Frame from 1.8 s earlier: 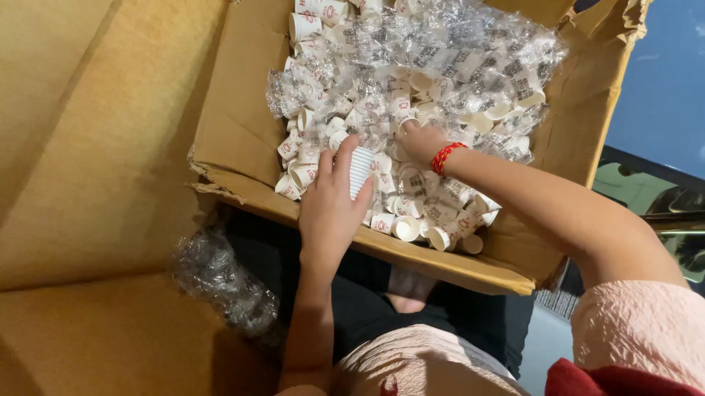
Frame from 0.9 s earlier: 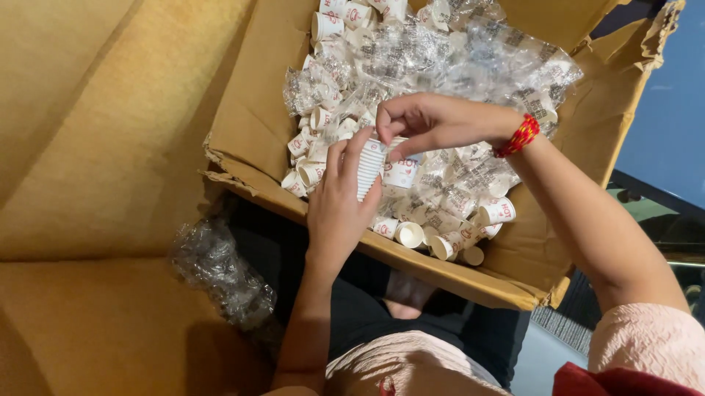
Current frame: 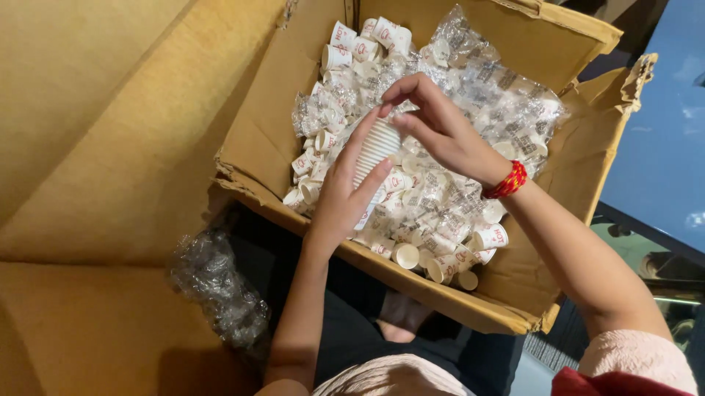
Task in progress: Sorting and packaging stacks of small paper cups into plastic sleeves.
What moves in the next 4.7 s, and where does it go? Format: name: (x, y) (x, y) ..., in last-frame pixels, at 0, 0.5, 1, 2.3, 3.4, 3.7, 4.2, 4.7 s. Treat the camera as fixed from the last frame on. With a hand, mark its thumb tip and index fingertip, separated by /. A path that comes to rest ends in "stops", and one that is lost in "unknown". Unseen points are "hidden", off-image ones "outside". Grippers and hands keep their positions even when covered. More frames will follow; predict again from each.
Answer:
stack of white paper cups: (374, 160) (379, 151) (391, 161) (385, 172) stops
left hand: (390, 161)/(374, 110) (395, 157)/(367, 114) (408, 171)/(385, 129) (396, 195)/(380, 136) (395, 190)/(377, 145) (396, 190)/(375, 148) (396, 187)/(376, 148) (389, 185)/(375, 149)
right hand: (393, 131)/(383, 106) (405, 137)/(394, 127) (424, 152)/(408, 144) (417, 162)/(402, 155) (407, 171)/(398, 164) (405, 173)/(399, 167) (403, 176)/(401, 168) (402, 178)/(401, 168)

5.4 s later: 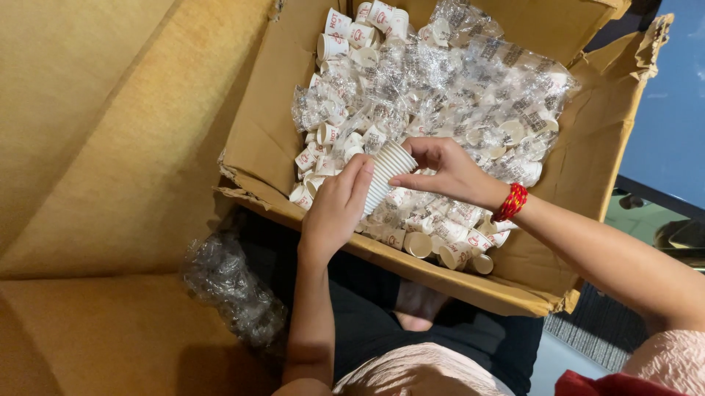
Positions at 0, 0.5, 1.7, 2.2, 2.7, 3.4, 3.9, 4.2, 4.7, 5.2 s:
right hand: (396, 185)/(394, 174) (395, 186)/(393, 171) (386, 192)/(394, 168) (414, 157)/(402, 168) (413, 160)/(401, 168) (408, 163)/(400, 170) (405, 166)/(395, 170) (404, 168)/(397, 173) (401, 172)/(394, 173) (397, 176)/(390, 171)

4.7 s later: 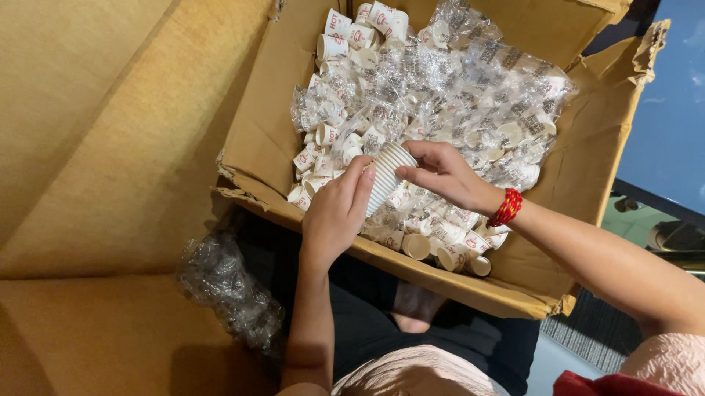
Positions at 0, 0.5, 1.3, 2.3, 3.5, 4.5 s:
right hand: (402, 172)/(395, 173) (398, 176)/(390, 171) (396, 181)/(389, 169) (391, 189)/(389, 168) (383, 194)/(396, 165) (379, 199)/(393, 159)

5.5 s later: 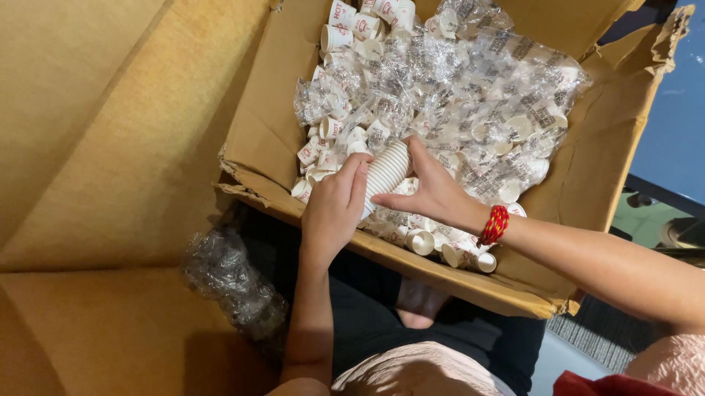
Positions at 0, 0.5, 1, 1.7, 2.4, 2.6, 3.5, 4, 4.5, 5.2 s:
stack of white paper cups: (383, 175) (384, 174) (377, 167) (363, 158) (366, 158) (364, 158) (352, 157) (322, 152) (309, 161) (387, 201)
clear printed plastic sleeve: hidden hidden hidden hidden hidden hidden hidden hidden (388, 217) (443, 249)
left hand: (364, 166)/(371, 160) (366, 165)/(373, 158) (404, 181)/(393, 121) (381, 162)/(355, 113) (386, 164)/(361, 117) (384, 165)/(358, 117) (372, 163)/(343, 110) (344, 140)/(300, 102) (318, 158)/(243, 128) (414, 223)/(328, 185)
right hand: (376, 202)/(403, 156) (376, 204)/(403, 158) (397, 197)/(391, 138) (411, 175)/(396, 163) (375, 178)/(364, 168) (386, 137)/(382, 128) (371, 126)/(369, 123) (385, 200)/(362, 198) (386, 211)/(385, 204) (456, 250)/(453, 241)

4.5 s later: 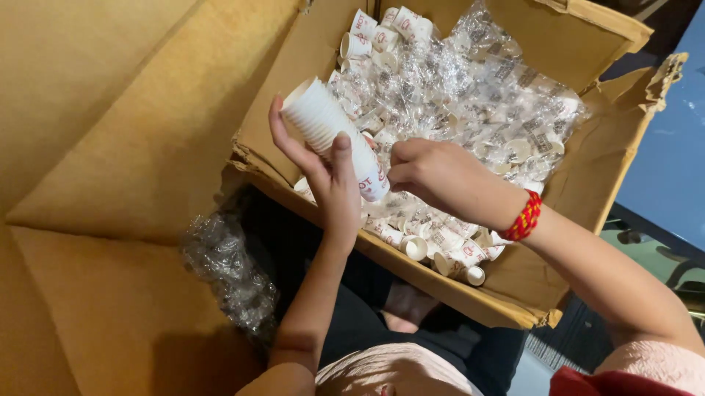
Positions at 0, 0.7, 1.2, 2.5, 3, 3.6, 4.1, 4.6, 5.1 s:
stack of white paper cups: (334, 136) (402, 178) (414, 193) (457, 329) (479, 337) (502, 321) (511, 318) stops
clear printed plastic sleeve: (399, 200) (449, 230) (467, 232) (498, 233) (526, 247) (549, 245) (540, 253) (550, 257) (547, 253)
left hand: (344, 131)/(277, 101) (426, 199)/(349, 159) (420, 197)/(363, 161) (506, 376)/(449, 322) (513, 367)/(476, 340) (519, 357)/(490, 334) (517, 356)/(507, 319) (530, 350)/(512, 313) (523, 357)/(516, 317)
right hand: (398, 194)/(397, 188) (461, 232)/(459, 222) (477, 228)/(475, 213) (519, 281)/(519, 262) (536, 313)/(535, 282) (560, 307)/(577, 286) (567, 306)/(588, 291) (559, 311)/(602, 297) (566, 289)/(581, 288)

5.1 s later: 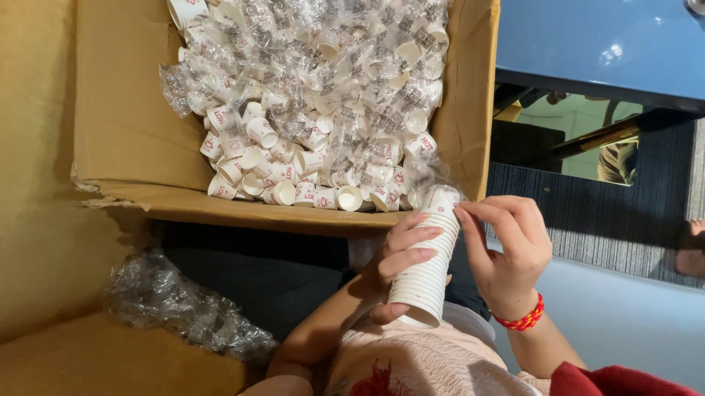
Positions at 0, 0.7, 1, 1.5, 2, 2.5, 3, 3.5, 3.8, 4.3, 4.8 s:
stack of white paper cups: (426, 257) (396, 230) (391, 218) (386, 196) (366, 182) (351, 189) (402, 177) (347, 199) (305, 206) (332, 209) (340, 206)
clear printed plastic sleeve: (434, 181) (386, 174) (386, 173) (381, 174) (367, 190) (354, 196) (409, 185) (354, 203) (296, 204) (322, 209) (337, 206)
left hand: (445, 287)/(422, 257) (423, 291)/(397, 254) (392, 279)/(349, 253) (403, 258)/(351, 207) (385, 239)/(345, 197) (363, 223)/(315, 185) (375, 247)/(325, 193) (373, 223)/(292, 174) (291, 229)/(238, 206) (255, 235)/(239, 209) (271, 228)/(267, 204)
right hand: (461, 210)/(470, 205) (412, 211)/(413, 207) (410, 210)/(411, 206) (405, 233)/(404, 223) (391, 275)/(393, 261) (393, 273)/(391, 263) (442, 157)/(453, 149) (380, 230)/(375, 149) (360, 236)/(343, 182) (396, 227)/(381, 182) (400, 225)/(392, 183)

